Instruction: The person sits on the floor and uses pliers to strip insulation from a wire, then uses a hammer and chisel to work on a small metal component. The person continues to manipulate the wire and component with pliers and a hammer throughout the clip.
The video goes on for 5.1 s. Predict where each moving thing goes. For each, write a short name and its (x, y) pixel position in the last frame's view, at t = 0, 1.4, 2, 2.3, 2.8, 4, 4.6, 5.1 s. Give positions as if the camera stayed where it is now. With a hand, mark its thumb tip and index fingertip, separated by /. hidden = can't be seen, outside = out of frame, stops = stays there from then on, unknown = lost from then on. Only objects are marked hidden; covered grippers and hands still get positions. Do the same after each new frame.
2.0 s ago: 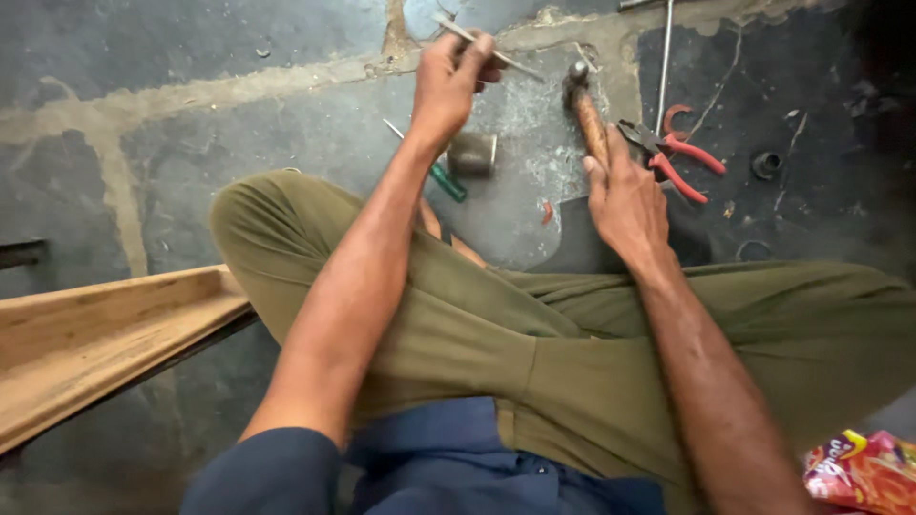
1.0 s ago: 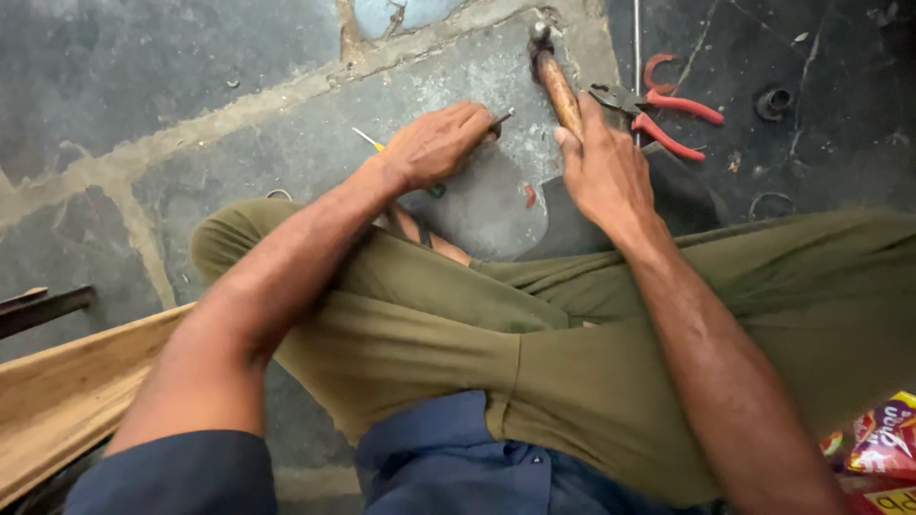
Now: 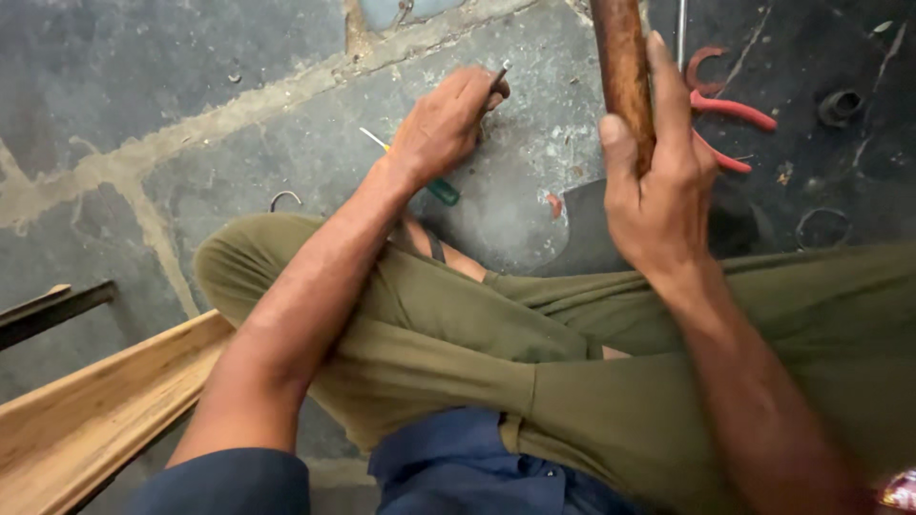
wooden-handled ball-peen hammer: (624, 72) (594, 72) (548, 104) (726, 88) (596, 83) (569, 102) (570, 120) (570, 120)
thin steel rod chisel: (498, 79) (492, 89) (498, 91) (503, 94) (476, 85) (564, 12) stops
green-handled screwdriver: (437, 187) (437, 187) (437, 187) (437, 187) (437, 187) (420, 136) (627, 99) (559, 143)
small cylindrical metal component: (477, 134) (479, 138) hidden hidden hidden (450, 118) (471, 108) (489, 145)
left hand: (490, 102)/(498, 91) (484, 107)/(487, 96) (495, 110)/(494, 101) (499, 114)/(493, 106) (484, 107)/(484, 101) (414, 90)/(421, 98) (493, 138)/(463, 61) (507, 181)/(500, 111)
right hand: (610, 122)/(662, 56) (600, 157)/(645, 78) (566, 174)/(590, 91) (636, 175)/(701, 86) (595, 152)/(636, 68) (583, 148)/(604, 82) (612, 110)/(630, 85) (542, 145)/(566, 123)

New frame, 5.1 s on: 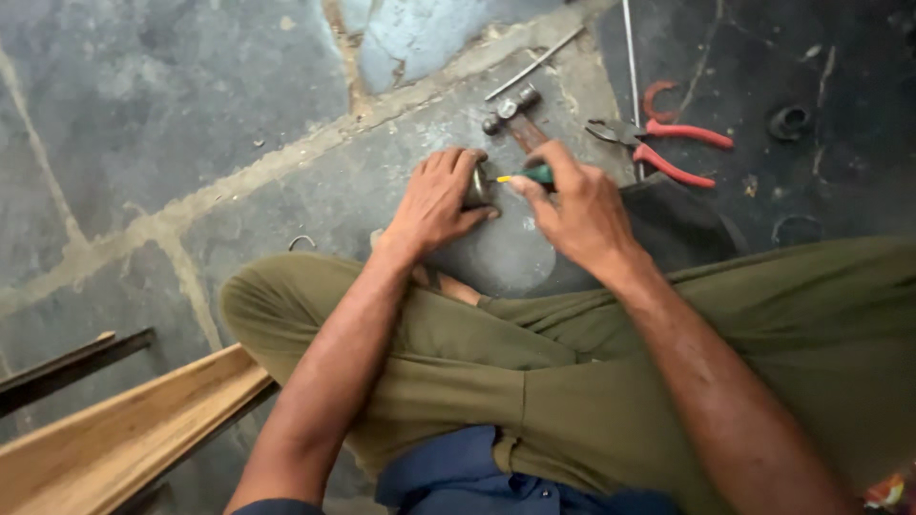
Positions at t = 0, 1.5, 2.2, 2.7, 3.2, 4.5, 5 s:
wooden-handled ball-peen hammer: (528, 136) (543, 136) (578, 186) (718, 226) (603, 174) (553, 201) (613, 174)
green-handled screwdriver: (530, 176) (515, 165) (509, 166) (510, 166) (477, 147) (502, 175) (482, 156)
small cylindrical metal component: (477, 185) (498, 183) hidden hidden hidden hidden hidden
left hand: (495, 216)/(483, 154) (500, 186)/(500, 166) (493, 186)/(502, 163) (499, 186)/(502, 169) (487, 167)/(479, 157) (496, 191)/(498, 174) (487, 179)/(480, 168)
right hand: (516, 179)/(537, 158) (553, 177)/(571, 142) (569, 247)/(613, 179) (616, 256)/(677, 179) (588, 225)/(638, 156) (559, 257)/(589, 184) (598, 226)/(647, 157)

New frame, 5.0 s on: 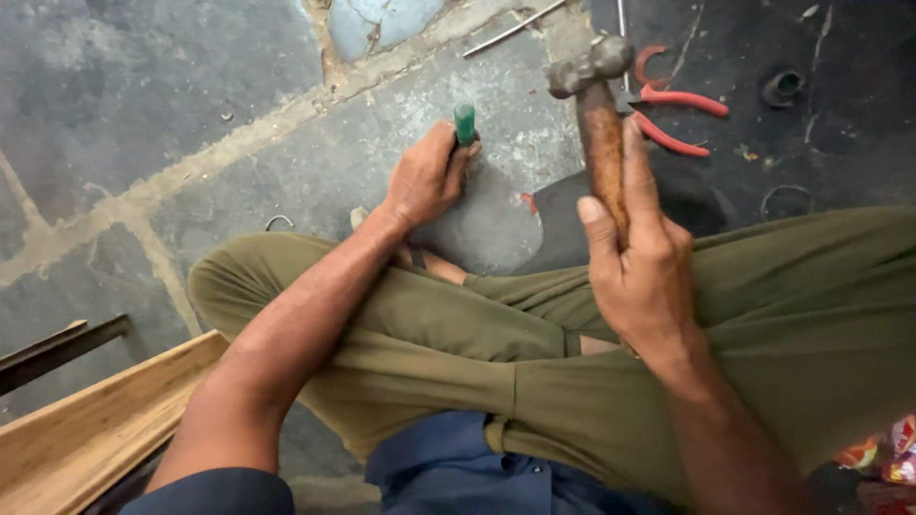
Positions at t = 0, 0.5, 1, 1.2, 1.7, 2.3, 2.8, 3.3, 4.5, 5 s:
wooden-handled ball-peen hammer: (603, 143) (536, 168) (537, 173) (570, 156) (563, 161) (742, 216) (553, 165) (566, 163) (754, 221) (567, 160)
green-handled screwdriver: (465, 126) (480, 144) (482, 147) (466, 135) (470, 139) (486, 147) (459, 125) (463, 134) (483, 143) (452, 119)
left hand: (471, 150)/(463, 140) (476, 164)/(473, 145) (478, 168)/(475, 149) (470, 153)/(460, 141) (467, 161)/(462, 146) (470, 172)/(477, 151) (464, 148)/(458, 134) (465, 156)/(458, 146) (471, 164)/(469, 148) (459, 147)/(453, 136)
right hand: (586, 199)/(638, 124) (538, 219)/(567, 138) (551, 228)/(574, 156) (560, 210)/(600, 133) (559, 217)/(598, 139) (586, 253)/(647, 166) (548, 221)/(585, 146) (559, 215)/(601, 140) (586, 249)/(643, 179) (559, 215)/(596, 141)

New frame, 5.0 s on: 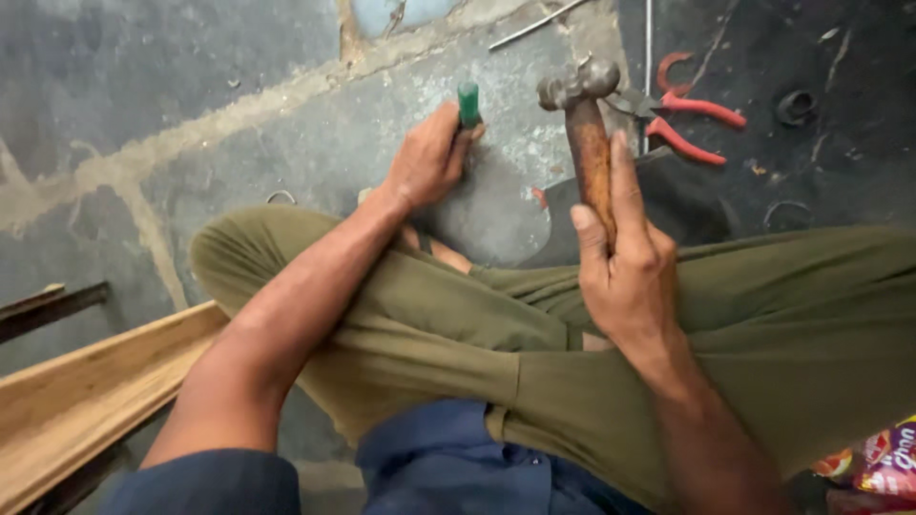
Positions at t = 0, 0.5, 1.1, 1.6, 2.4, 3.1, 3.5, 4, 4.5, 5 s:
wooden-handled ball-peen hammer: (591, 154) (566, 169) (535, 174) (595, 149) (573, 163) (528, 172) (591, 150) (538, 168) (537, 174) (582, 157)
green-handled screwdriver: (468, 107) (486, 137) (484, 142) (464, 90) (482, 132) (483, 134) (473, 123) (488, 142) (484, 144) (472, 128)
left hand: (473, 136)/(468, 124) (485, 156)/(477, 144) (480, 156)/(474, 142) (472, 115)/(461, 110) (479, 148)/(473, 137) (481, 150)/(478, 137) (476, 145)/(469, 134) (473, 159)/(479, 143) (475, 159)/(476, 143) (474, 147)/(466, 140)
right hand: (577, 209)/(622, 137) (554, 219)/(592, 146) (558, 233)/(595, 160) (582, 202)/(629, 128) (565, 218)/(608, 144) (535, 228)/(565, 149) (577, 203)/(623, 127) (544, 218)/(571, 138) (546, 227)/(575, 154) (573, 211)/(618, 137)

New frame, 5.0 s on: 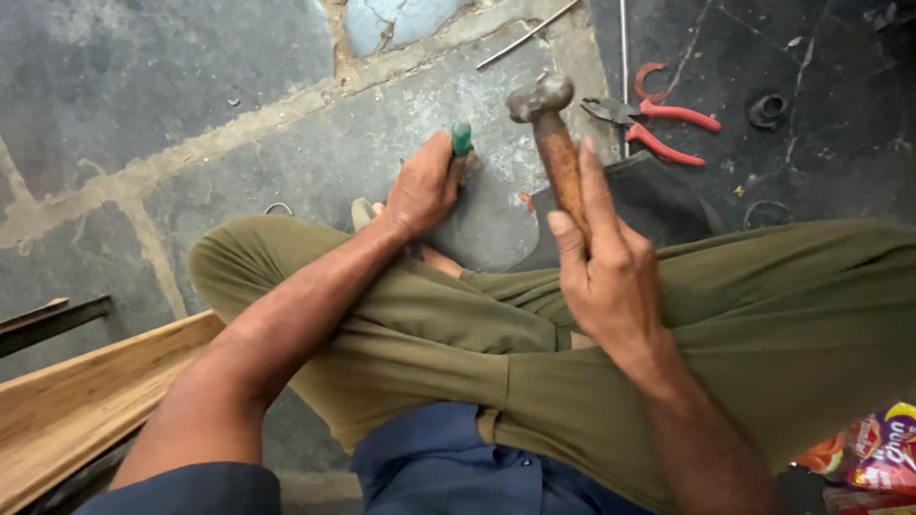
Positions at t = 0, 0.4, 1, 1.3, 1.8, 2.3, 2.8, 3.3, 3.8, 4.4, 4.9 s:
wooden-handled ball-peen hammer: (560, 163) (615, 193) (558, 161) (552, 163) (516, 178) (514, 177) (548, 164) (514, 181) (506, 184) (542, 170) (508, 178)
green-handled screwdriver: (461, 140) (472, 152) (461, 120) (464, 139) (469, 153) (469, 153) (459, 139) (474, 156) (468, 157) (462, 143) (466, 157)
right hand: (553, 215)/(592, 144) (553, 242)/(603, 167) (554, 207)/(588, 138) (552, 215)/(584, 146) (529, 231)/(552, 159) (522, 232)/(548, 161) (545, 215)/(579, 143) (528, 236)/(551, 163) (521, 235)/(539, 167) (543, 220)/(576, 150) (521, 230)/(542, 158)

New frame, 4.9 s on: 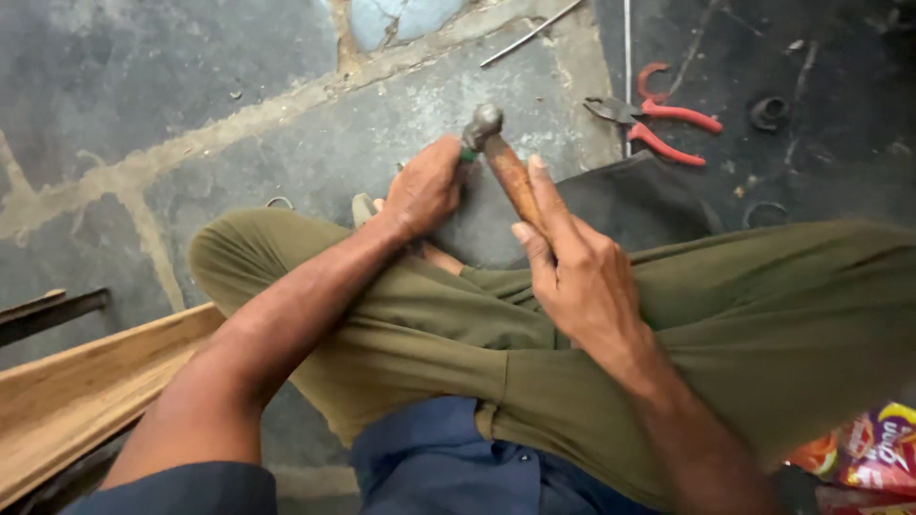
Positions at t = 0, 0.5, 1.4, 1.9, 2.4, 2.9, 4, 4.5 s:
wooden-handled ball-peen hammer: (511, 175) (576, 148) (576, 149) (627, 89) (520, 115) (581, 115) (560, 104) (519, 127)
green-handled screwdriver: (468, 153) (484, 103) (466, 110) (488, 112) (488, 114) (464, 109) (484, 119) (482, 127)
left hand: (461, 169)/(459, 156) (479, 123)/(469, 111) (475, 130)/(468, 122) (483, 132)/(478, 117) (484, 134)/(477, 121) (475, 130)/(464, 126) (482, 138)/(476, 128) (484, 147)/(474, 138)
right hand: (522, 226)/(545, 155) (570, 196)/(610, 131) (568, 200)/(606, 136) (573, 162)/(626, 78) (533, 163)/(571, 85) (571, 166)/(611, 105) (541, 167)/(579, 87) (528, 179)/(563, 103)

